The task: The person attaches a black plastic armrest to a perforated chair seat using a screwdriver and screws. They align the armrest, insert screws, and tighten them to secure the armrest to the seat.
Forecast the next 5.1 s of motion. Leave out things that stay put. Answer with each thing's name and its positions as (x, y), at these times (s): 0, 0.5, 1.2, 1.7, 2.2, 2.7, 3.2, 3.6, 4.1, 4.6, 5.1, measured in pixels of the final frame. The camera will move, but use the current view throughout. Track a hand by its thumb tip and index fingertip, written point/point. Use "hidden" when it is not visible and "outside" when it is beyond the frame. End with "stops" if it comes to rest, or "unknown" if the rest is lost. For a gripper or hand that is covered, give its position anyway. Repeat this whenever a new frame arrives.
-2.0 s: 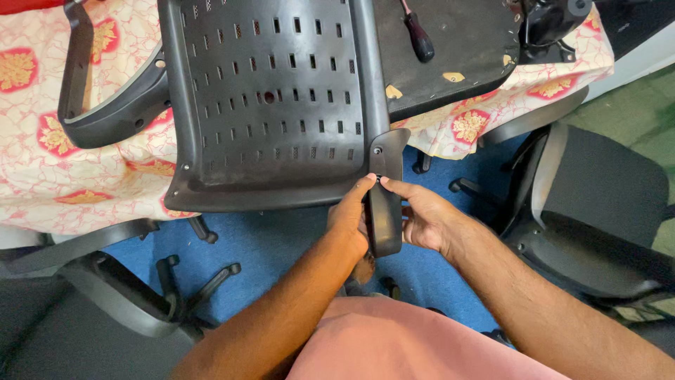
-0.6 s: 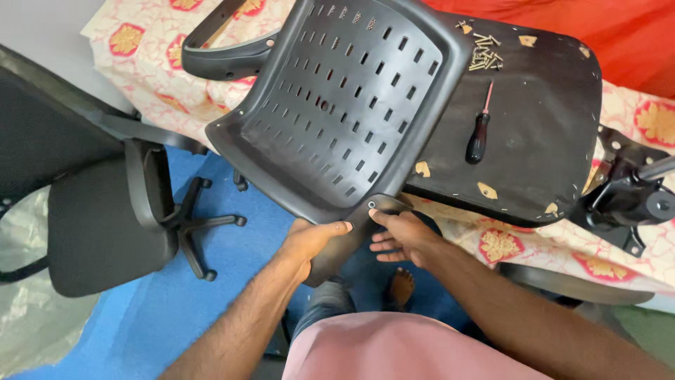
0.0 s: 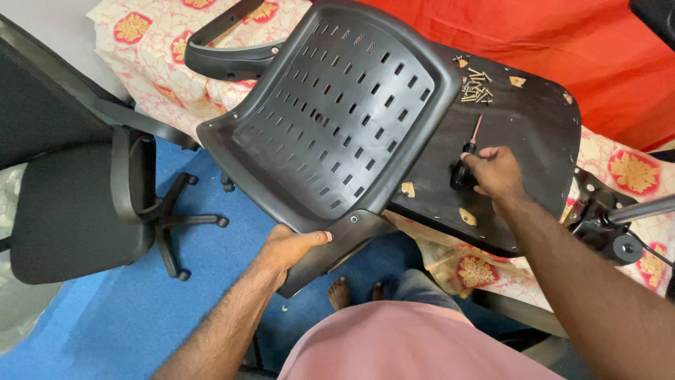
black plastic loop armrest: (332, 248) (343, 258) (349, 264) (349, 261) (348, 255) (339, 275) (332, 274) (334, 272) (333, 270) stops
black-handled screwdriver: (468, 155) (495, 149) (514, 92) (533, 97) (410, 222) (352, 244) (345, 241) (354, 237) (364, 238) (362, 236) (353, 244)
single metal screw: hidden hidden hidden (493, 112) (389, 223) (364, 236) (363, 235) (367, 233) (372, 231) (368, 233) (363, 237)
left hand: (326, 238)/(317, 237) (333, 254)/(319, 243) (339, 265)/(314, 257) (341, 261)/(318, 246) (341, 254)/(338, 245) (342, 261)/(338, 253) (337, 261)/(337, 256) (338, 263)/(339, 258) (333, 254)/(334, 250) (328, 252)/(301, 240) (324, 259)/(292, 239)
right hand: (464, 157)/(483, 156) (483, 163)/(497, 159) (486, 115)/(489, 107) (496, 110)/(501, 108) (394, 223)/(398, 215) (370, 236)/(375, 228) (364, 238)/(371, 232) (368, 238)/(375, 232) (372, 236)/(378, 230) (372, 238)/(377, 231) (369, 244)/(373, 235)

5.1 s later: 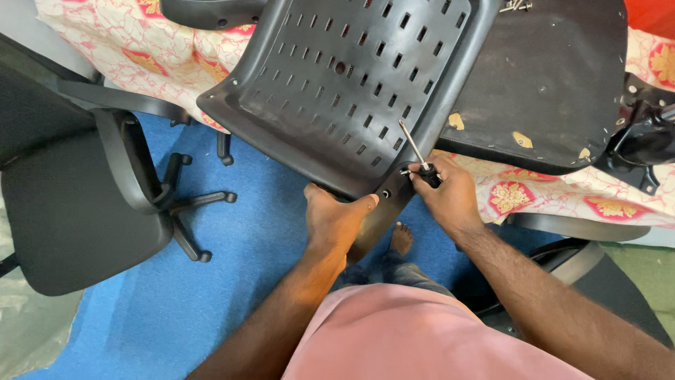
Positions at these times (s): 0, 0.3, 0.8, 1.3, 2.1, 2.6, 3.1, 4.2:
black-handled screwdriver: (425, 167) (427, 165) (420, 164) (429, 150) (436, 129) (423, 137) (420, 142) (431, 153)
single metal screw: (405, 172) (405, 173) (404, 174) (403, 176) (395, 185) stops
right hand: (413, 178)/(415, 169) (415, 176)/(417, 168) (409, 179)/(409, 172) (418, 172)/(420, 161) (432, 129)/(454, 75) (415, 141)/(429, 94) (410, 147)/(417, 106) (437, 149)/(452, 122)

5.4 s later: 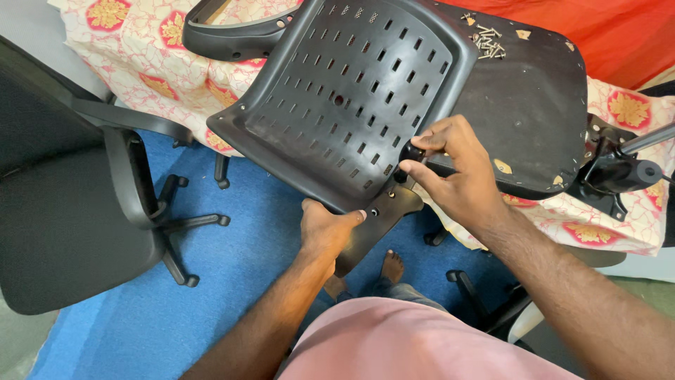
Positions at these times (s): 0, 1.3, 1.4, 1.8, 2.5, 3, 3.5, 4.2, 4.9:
black-handled screwdriver: (407, 164) (466, 164) (439, 159) (408, 193) (405, 183) (400, 183) (402, 179) (400, 175) (425, 256)
single metal screw: (391, 194) (391, 192) (391, 192) (393, 191) (391, 194) (389, 194) (388, 192) (392, 191) (432, 173)
left hand: (363, 214)/(329, 204) (363, 214)/(329, 205) (365, 212)/(329, 203) (366, 212)/(329, 203) (363, 213)/(327, 207) (366, 218)/(328, 208) (365, 217)/(326, 207) (364, 218)/(326, 208) (331, 180)/(330, 202)
right hand: (404, 165)/(421, 145) (474, 125)/(473, 113) (425, 157)/(423, 152) (396, 200)/(396, 191) (390, 194)/(396, 191) (390, 194)/(392, 192) (387, 196)/(399, 195) (387, 192)/(396, 187) (393, 201)/(392, 217)

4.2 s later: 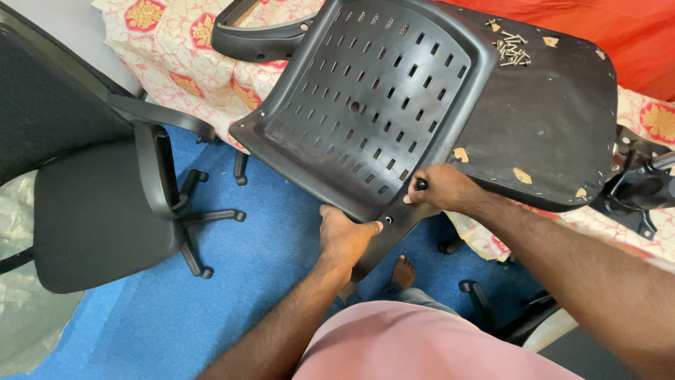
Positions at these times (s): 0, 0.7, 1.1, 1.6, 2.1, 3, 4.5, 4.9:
black plastic loop armrest: (386, 234) (394, 239) (398, 234) (431, 243) (451, 255) (465, 267) (500, 47) (493, 74)
black perforated chair seat: (362, 107) (372, 106) (372, 101) (392, 88) (448, 103) (433, 116) (452, 141) (452, 141)
black-handled screwdriver: (421, 185) (442, 269) (444, 266) (445, 284) (442, 291) (454, 303) (518, 22) (516, 24)
single metal screw: (407, 199) (447, 183) (447, 183) (447, 183) (447, 183) (447, 183) outside outside
left hand: (380, 225)/(343, 213) (351, 186)/(349, 207) (358, 168)/(362, 168) (373, 176)/(374, 167) (412, 171)/(392, 163) (396, 158)/(376, 184) outside outside
right hand: (406, 200)/(416, 196) (412, 211)/(410, 226) (420, 205)/(420, 221) (450, 212)/(441, 225) (470, 219)/(458, 232) (491, 219)/(476, 241) outside (473, 10)/(528, 32)

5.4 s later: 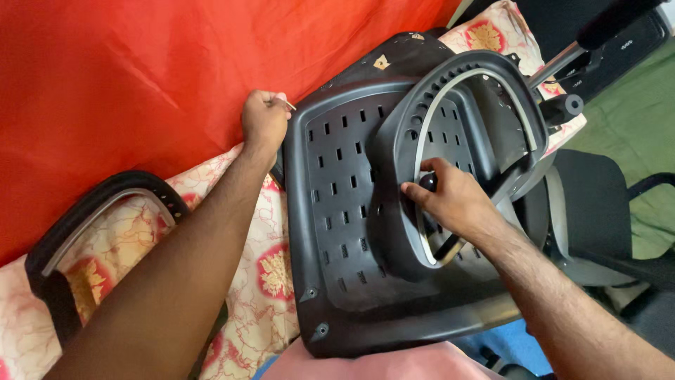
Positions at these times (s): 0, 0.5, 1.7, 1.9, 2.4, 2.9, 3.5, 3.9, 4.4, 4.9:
black plastic loop armrest: (443, 158) (417, 172) stops
black-handled screwdriver: (428, 184) hidden hidden (478, 119) (456, 137) (432, 170) (438, 191) (449, 196) (456, 208) (511, 240)
single metal screw: (287, 103) (286, 89) hidden hidden hidden hidden hidden hidden hidden hidden
handful of metal screws: hidden hidden (344, 78) (348, 78) (333, 85) (313, 71) (358, 65) (428, 56) (397, 100) (415, 153)
left hand: (281, 95)/(282, 103) (281, 88)/(286, 92) (335, 91)/(332, 88) (335, 90)/(332, 86) (331, 85)/(332, 80) (325, 71)/(325, 65) (349, 38)/(372, 32) (420, 29)/(451, 8) (392, 76)/(411, 55) (412, 134)/(425, 107)
right hand: (408, 187)/(427, 171) (350, 71)/(352, 56) (408, 48)/(412, 42) (465, 60)/(465, 62) (447, 90)/(445, 89) (404, 130)/(402, 133) (409, 148)/(408, 145) (415, 155)/(415, 158) (426, 160)/(423, 153) (474, 167)/(469, 163)

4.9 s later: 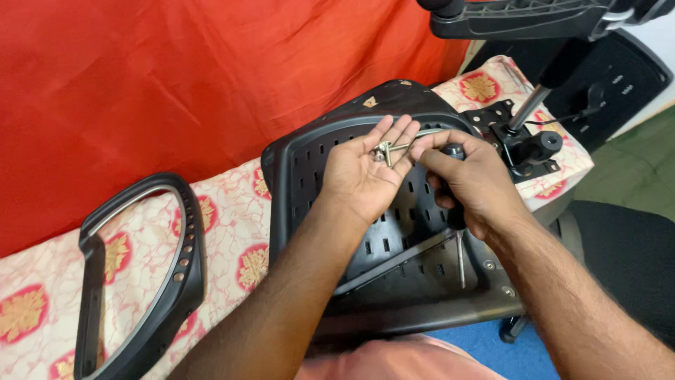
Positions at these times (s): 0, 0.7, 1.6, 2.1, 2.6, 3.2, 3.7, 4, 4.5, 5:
black plastic loop armrest: (395, 211) (395, 211) (395, 211) (399, 191) (576, 231) (548, 279) (525, 305) (525, 313) (514, 315) (513, 314)
black-handled screwdriver: (457, 216) (431, 164) (401, 228) (369, 232) (591, 144) (636, 341) (592, 358) (585, 367) (576, 348) (572, 349)
handful of metal screws: (385, 152) (366, 164) (314, 148) hidden hidden hidden hidden hidden hidden hidden
single silver screw: hidden (395, 144) (337, 142) (362, 158) (391, 177) (477, 218) (482, 227) (497, 235) (500, 246) (496, 248)
left hand: (378, 135)/(393, 117) (370, 138)/(385, 134) (334, 141)/(338, 141) (320, 185)/(322, 194) (389, 169)/(396, 176) (479, 210)/(483, 219) (488, 221)/(484, 223) (499, 236)/(499, 232) (503, 247)/(504, 243) (497, 239)/(495, 239)
right hand: (422, 156)/(420, 154) (399, 151)/(409, 149) (370, 169)/(372, 170) (333, 177)/(339, 188) (567, 135)/(540, 159) (560, 223)/(547, 239) (523, 249)/(516, 268) (526, 257)/(517, 272) (528, 262)/(521, 281) (529, 263)/(525, 284)

